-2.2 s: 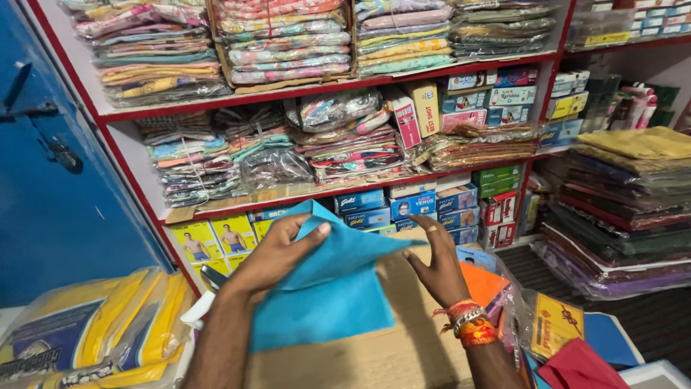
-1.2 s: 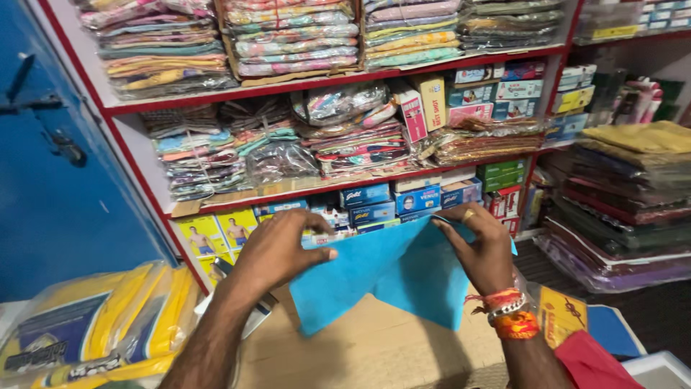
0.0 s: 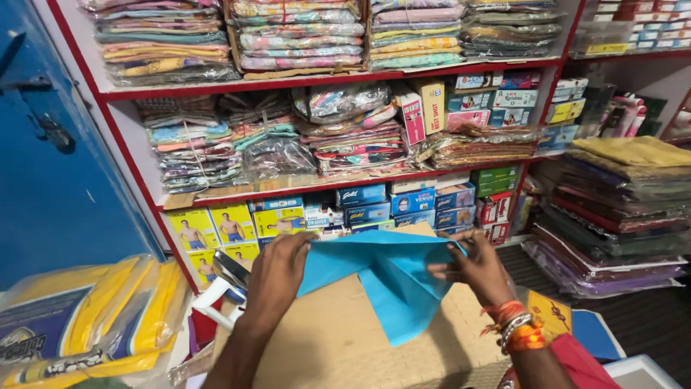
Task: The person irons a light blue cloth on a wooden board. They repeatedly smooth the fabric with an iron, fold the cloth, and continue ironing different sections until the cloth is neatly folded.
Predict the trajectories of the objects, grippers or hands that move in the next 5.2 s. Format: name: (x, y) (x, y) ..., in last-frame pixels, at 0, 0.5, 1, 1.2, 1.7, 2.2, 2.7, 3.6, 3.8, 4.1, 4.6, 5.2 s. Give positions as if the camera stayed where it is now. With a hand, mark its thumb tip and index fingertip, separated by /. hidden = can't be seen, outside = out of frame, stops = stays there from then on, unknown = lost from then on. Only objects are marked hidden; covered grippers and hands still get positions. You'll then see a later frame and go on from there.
light blue cloth: (387, 270) (374, 198) (361, 279) (358, 285) (372, 297) (357, 295) (352, 281) (363, 297) (363, 297) (363, 297) (362, 306) (363, 299)
white electric iron: (225, 290) (225, 290) (225, 290) (225, 290) (225, 290) (225, 290) (225, 290) (225, 290) (225, 290) (225, 290) (226, 286) (293, 315)
left hand: (306, 248)/(312, 236) (298, 182)/(307, 161) (312, 324)/(325, 310) (306, 335)/(320, 324) (309, 352)/(324, 336) (375, 339)/(357, 305) (377, 328)/(363, 297) (342, 295)/(336, 281) (275, 268)/(257, 259) (231, 297)/(168, 292) (234, 279)/(225, 275) (312, 291)/(294, 293)
right hand: (451, 246)/(454, 239) (435, 198)/(436, 172) (438, 328)/(430, 297) (444, 323)/(433, 304) (451, 278)/(449, 278) (415, 286)/(413, 242) (406, 293)/(385, 260) (354, 323)/(350, 296) (331, 333)/(333, 295) (326, 334)/(331, 298) (323, 336)/(335, 301) (346, 309)/(348, 285)

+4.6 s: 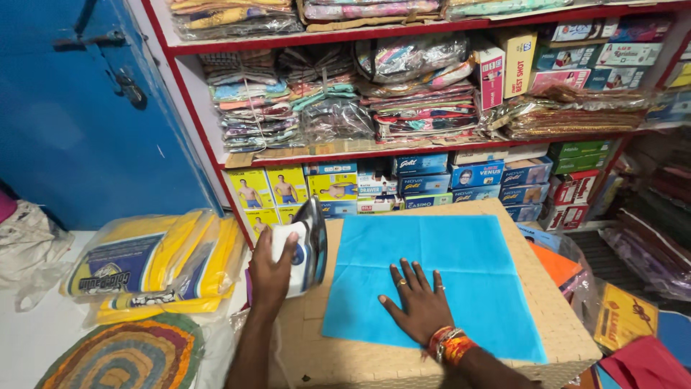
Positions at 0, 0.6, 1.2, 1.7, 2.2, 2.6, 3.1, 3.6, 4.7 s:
white electric iron: (299, 251) (361, 286) (357, 280) (350, 262) (356, 246) (358, 260) (360, 236) (354, 275) (376, 288)
left hand: (297, 237)/(288, 232) (373, 255)/(354, 255) (363, 251)/(344, 252) (356, 233)/(339, 235) (362, 221)/(346, 222) (366, 233)/(349, 233) (365, 212)/(349, 213) (361, 247)/(343, 247) (385, 255)/(365, 254)
right hand: (382, 300)/(394, 266) (406, 276)/(408, 251) (409, 283)/(415, 253) (411, 286)/(416, 255) (408, 283)/(411, 250) (412, 285)/(416, 251) (410, 281)/(414, 248) (409, 285)/(414, 253) (426, 281)/(428, 254)

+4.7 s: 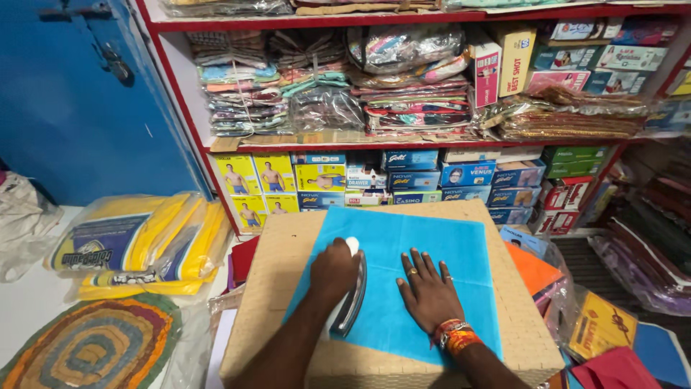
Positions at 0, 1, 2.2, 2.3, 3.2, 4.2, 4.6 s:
white electric iron: (345, 287) (377, 289) (367, 287) (375, 273) (371, 256) (356, 256) (340, 295)
left hand: (362, 253)/(343, 252) (391, 253)/(370, 253) (383, 252)/(362, 251) (392, 240)/(371, 239) (384, 226)/(367, 224) (370, 225)/(351, 224) (370, 264)/(345, 261)
right hand: (402, 282)/(407, 254) (409, 281)/(410, 253) (407, 277)/(405, 244) (406, 274)/(409, 242) (406, 268)/(415, 246) (402, 264)/(409, 241) (408, 260)/(409, 242)

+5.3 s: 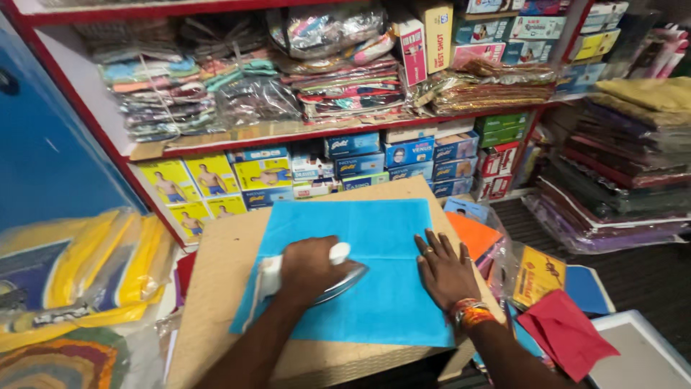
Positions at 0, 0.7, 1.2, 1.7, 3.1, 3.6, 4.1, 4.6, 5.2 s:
light blue cloth: (351, 261) (351, 261) (351, 261) (351, 261) (351, 261) (300, 251) stops
white electric iron: (308, 278) (356, 262) (339, 269) (322, 285) (264, 277) (237, 272) (296, 281) (307, 292) (346, 305)
left hand: (361, 267)/(341, 253) (402, 252)/(381, 239) (388, 257)/(363, 245) (360, 267)/(337, 265) (288, 248)/(267, 245) (257, 240)/(229, 230) (337, 264)/(318, 250) (351, 287)/(333, 274) (384, 305)/(369, 284)
right hand: (422, 262)/(421, 237) (427, 252)/(417, 244) (436, 260)/(423, 240) (434, 262)/(423, 245) (373, 271)/(369, 242) (307, 270)/(307, 243) (389, 258)/(366, 232) (378, 250)/(374, 235) (392, 246)/(383, 232)

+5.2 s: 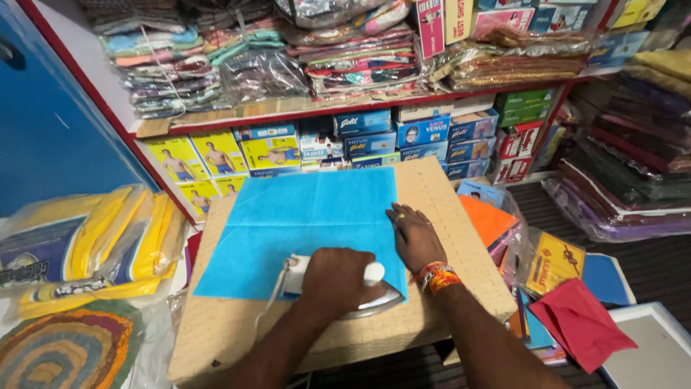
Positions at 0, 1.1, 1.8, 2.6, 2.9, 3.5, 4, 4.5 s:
white electric iron: (343, 285) (323, 256) (311, 243) (291, 259) (276, 252) (288, 256) (306, 216) (310, 214)
left hand: (383, 287)/(368, 265) (339, 230)/(318, 221) (329, 213)/(308, 211) (303, 228)/(281, 224) (285, 219)/(262, 220) (300, 224)/(278, 222) (315, 184)/(296, 184) (321, 184)/(300, 182)
right hand: (397, 227)/(388, 212) (385, 221)/(388, 200) (384, 226)/(388, 204) (369, 226)/(368, 200) (321, 275)/(320, 239) (359, 239)/(360, 213) (376, 245)/(383, 214) (370, 242)/(380, 207)

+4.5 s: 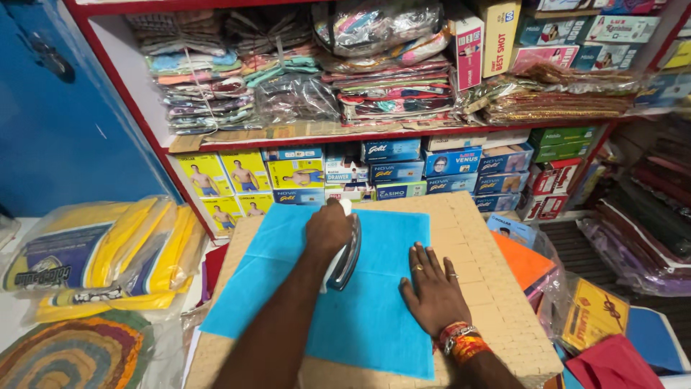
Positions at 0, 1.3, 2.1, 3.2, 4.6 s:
white electric iron: (342, 246) (375, 260) (405, 240) (356, 278) (283, 252)
left hand: (355, 217)/(334, 213) (392, 227)/(371, 222) (418, 208)/(398, 203) (374, 242)/(351, 237) (292, 221)/(272, 218)
right hand: (403, 282)/(415, 247) (424, 273)/(433, 241) (436, 265)/(440, 239) (428, 260)/(433, 227) (370, 275)/(372, 245)

